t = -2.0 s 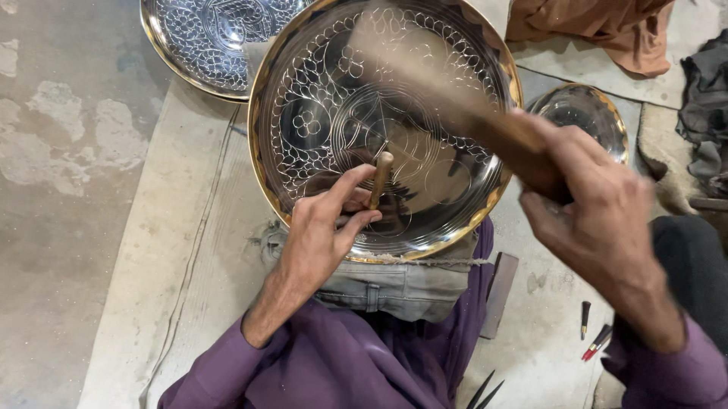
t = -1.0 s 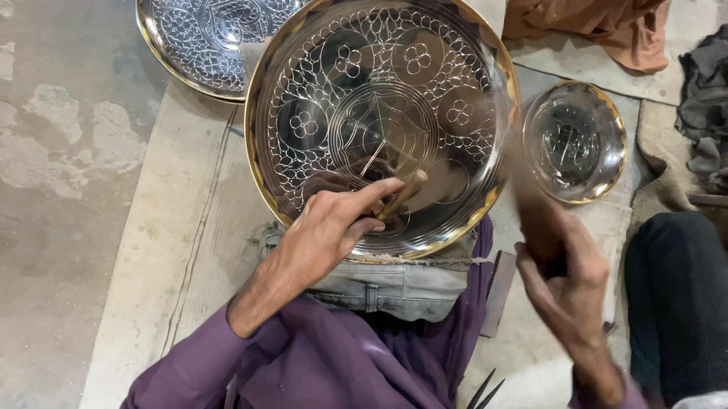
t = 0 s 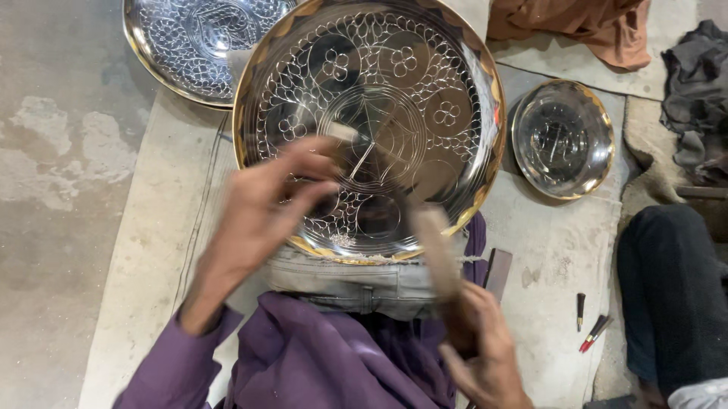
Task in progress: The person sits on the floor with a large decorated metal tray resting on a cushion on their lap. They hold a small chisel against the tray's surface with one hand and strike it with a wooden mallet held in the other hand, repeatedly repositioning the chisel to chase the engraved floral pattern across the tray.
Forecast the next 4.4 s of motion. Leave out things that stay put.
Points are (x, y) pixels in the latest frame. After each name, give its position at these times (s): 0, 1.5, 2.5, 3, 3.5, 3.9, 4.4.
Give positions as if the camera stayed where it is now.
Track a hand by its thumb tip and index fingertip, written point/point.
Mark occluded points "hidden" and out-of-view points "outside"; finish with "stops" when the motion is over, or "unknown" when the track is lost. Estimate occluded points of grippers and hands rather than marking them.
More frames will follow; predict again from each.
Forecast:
small wooden-handled chisel: (339, 153) (391, 215) (374, 206) (336, 192) (350, 186) stops
long flat wooden mallet: (446, 278) (477, 213) (465, 210) (437, 163) (455, 146) (451, 135) (439, 146)
left hand: (328, 190)/(332, 143) (363, 240)/(392, 197) (350, 230)/(369, 189) (341, 227)/(329, 183) (351, 221)/(342, 174) stops
right hand: (445, 337)/(459, 287) (487, 265)/(510, 222) (496, 252)/(500, 203) (495, 200)/(472, 148) (507, 205)/(494, 136) (493, 192)/(493, 132) (491, 184)/(476, 143)

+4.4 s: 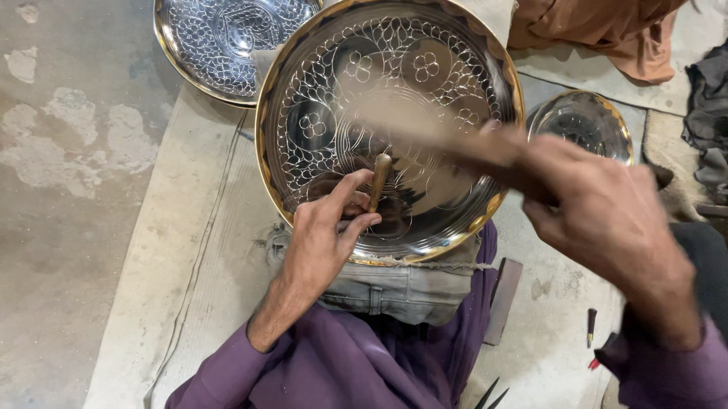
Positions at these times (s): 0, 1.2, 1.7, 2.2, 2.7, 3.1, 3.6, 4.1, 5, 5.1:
small wooden-handled chisel: (379, 184) (380, 189) (384, 189) (388, 194) (409, 216) (382, 182) (367, 187) (359, 187) stops
long flat wooden mallet: (472, 151) (454, 162) (461, 172) (470, 183) (486, 227) (525, 237) (485, 179) (458, 130) (486, 153) (491, 151)
left hand: (378, 219)/(372, 172) (377, 222)/(373, 175) (379, 224)/(378, 180) (379, 225)/(383, 180) (384, 242)/(405, 198) (381, 218)/(378, 168) (373, 218)/(359, 173) (367, 218)/(354, 172) (375, 215)/(353, 173) (375, 216)/(352, 174)
right hand: (525, 192)/(511, 150) (519, 200)/(489, 147) (525, 213)/(498, 158) (531, 237)/(506, 170) (516, 282)/(520, 228) (528, 282)/(548, 234) (543, 226)/(522, 166) (536, 172)/(509, 107) (532, 173)/(491, 120) (534, 172)/(494, 116)

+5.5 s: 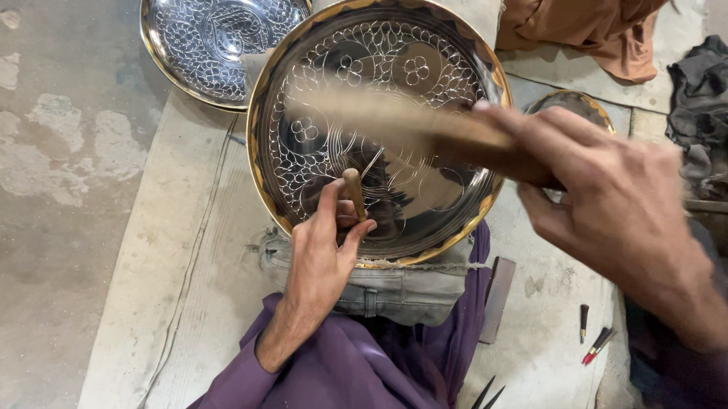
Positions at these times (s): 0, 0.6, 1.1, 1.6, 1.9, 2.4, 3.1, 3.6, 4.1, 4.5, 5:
small wooden-handled chisel: (356, 195) (406, 198) (431, 228) (372, 196) (359, 196) (353, 199) (369, 194) (421, 210) (432, 238) (377, 194) (381, 193)
long flat wooden mallet: (455, 136) (499, 196) (500, 246) (544, 240) (513, 194) (445, 93) (474, 138) (541, 186) (592, 259) (545, 229) (496, 161)
left hand: (369, 222)/(348, 181) (398, 227)/(404, 178) (404, 242)/(444, 207) (382, 226)/(371, 179) (378, 225)/(351, 182) (375, 225)/(349, 191) (386, 228)/(365, 183) (407, 243)/(419, 193) (400, 260)/(428, 223) (378, 231)/(369, 181) (384, 231)/(372, 180)
right hand: (526, 177)/(497, 107) (554, 248)/(541, 183) (524, 292)/(541, 251) (522, 292)/(569, 245) (541, 236)/(557, 186) (512, 154)/(501, 74) (541, 159)/(509, 109) (567, 236)/(580, 174) (535, 289)/(565, 263) (537, 276)/(576, 225) (559, 206)/(549, 155)

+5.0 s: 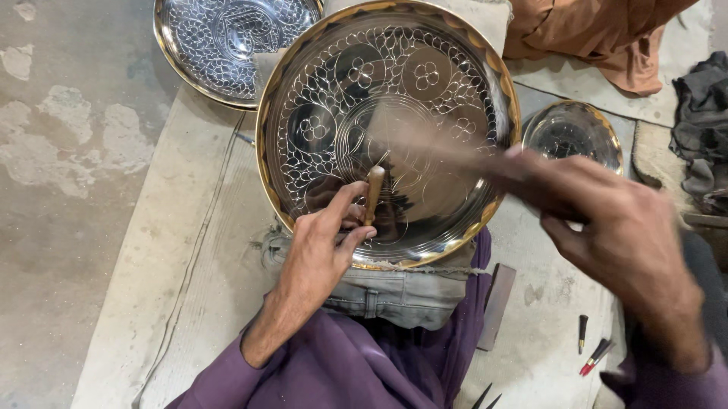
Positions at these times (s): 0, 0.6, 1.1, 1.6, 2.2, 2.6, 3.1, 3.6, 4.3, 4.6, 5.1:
small wooden-handled chisel: (373, 195) (357, 196) (374, 196) (379, 196) (362, 194) (358, 199) (359, 197) (360, 198) (410, 207) (422, 219) (434, 257)
long flat wooden mallet: (483, 168) (459, 132) (502, 159) (507, 160) (464, 134) (498, 160) (494, 151) (488, 149) (506, 189) (520, 221) (533, 315)
left hand: (375, 231)/(365, 183) (371, 231)/(353, 187) (380, 229)/(369, 184) (380, 227)/(373, 181) (377, 224)/(359, 182) (377, 229)/(354, 191) (379, 222)/(353, 188) (380, 225)/(354, 185) (399, 236)/(404, 194) (403, 244)/(421, 198) (402, 255)/(438, 239)
right hand: (542, 213)/(532, 164) (517, 162)/(497, 108) (531, 185)/(505, 129) (536, 190)/(509, 145) (519, 166)/(496, 112) (505, 171)/(462, 133) (517, 176)/(482, 123) (511, 162)/(468, 126) (551, 222)/(526, 171) (542, 260)/(552, 214) (512, 300)/(529, 286)

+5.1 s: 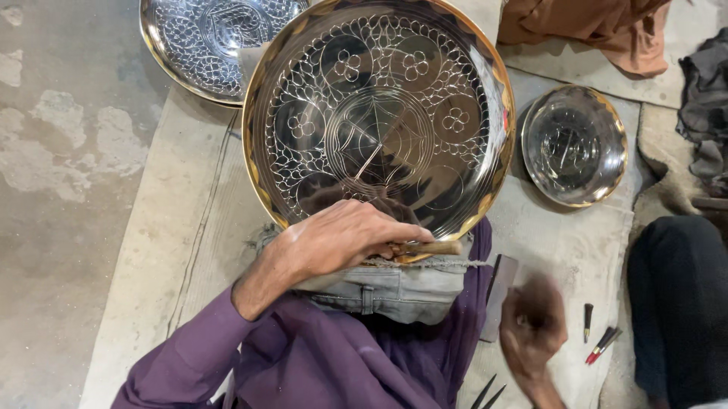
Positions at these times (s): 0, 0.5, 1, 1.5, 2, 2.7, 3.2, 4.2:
small wooden-handled chisel: (427, 248) (339, 148) (399, 195) (401, 218) (383, 180) (372, 171) (396, 200) (320, 142)
long flat wooden mallet: (535, 304) (618, 310) (548, 247) (475, 236) (477, 184) (448, 132) (474, 216) (617, 247)
left hand: (394, 247)/(431, 229) (346, 189)/(343, 135) (368, 218)/(400, 179) (369, 227)/(405, 202) (363, 206)/(383, 162) (360, 202)/(369, 155) (353, 215)/(397, 180) (329, 180)/(318, 130)
right hand: (513, 290)/(530, 275) (522, 290)/(551, 289) (508, 295)/(533, 273) (490, 276)/(512, 247) (520, 238)/(528, 185) (492, 201)/(498, 131) (490, 259)/(509, 218) (531, 275)/(557, 256)

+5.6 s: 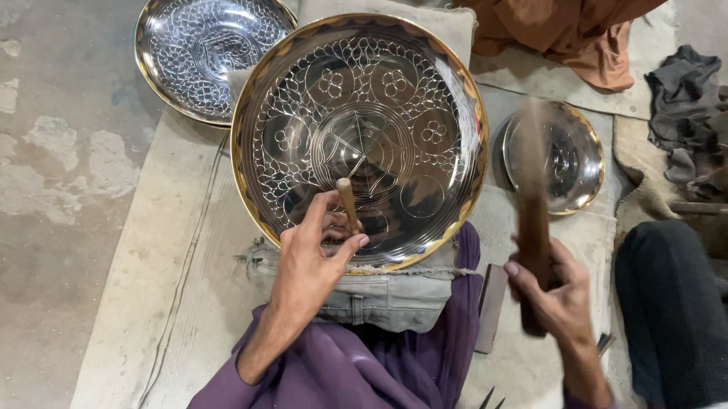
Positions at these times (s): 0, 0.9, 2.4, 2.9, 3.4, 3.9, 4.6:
small wooden-handled chisel: (349, 206) (333, 206) (342, 202) (378, 206) (352, 205) (341, 208) (344, 208)
long flat wooden mallet: (532, 216) (424, 140) (431, 130) (479, 190) (484, 183) (451, 132) (436, 131)
left hand: (364, 236)/(345, 193) (357, 229)/(328, 200) (365, 230)/(336, 198) (375, 238)/(374, 195) (368, 236)/(348, 196) (364, 235)/(336, 204) (369, 230)/(339, 212)
right hand: (507, 269)/(517, 241) (464, 170)/(428, 111) (486, 161)/(451, 109) (523, 216)/(503, 176) (534, 211)/(508, 164) (487, 159)/(463, 103) (488, 178)/(459, 112)

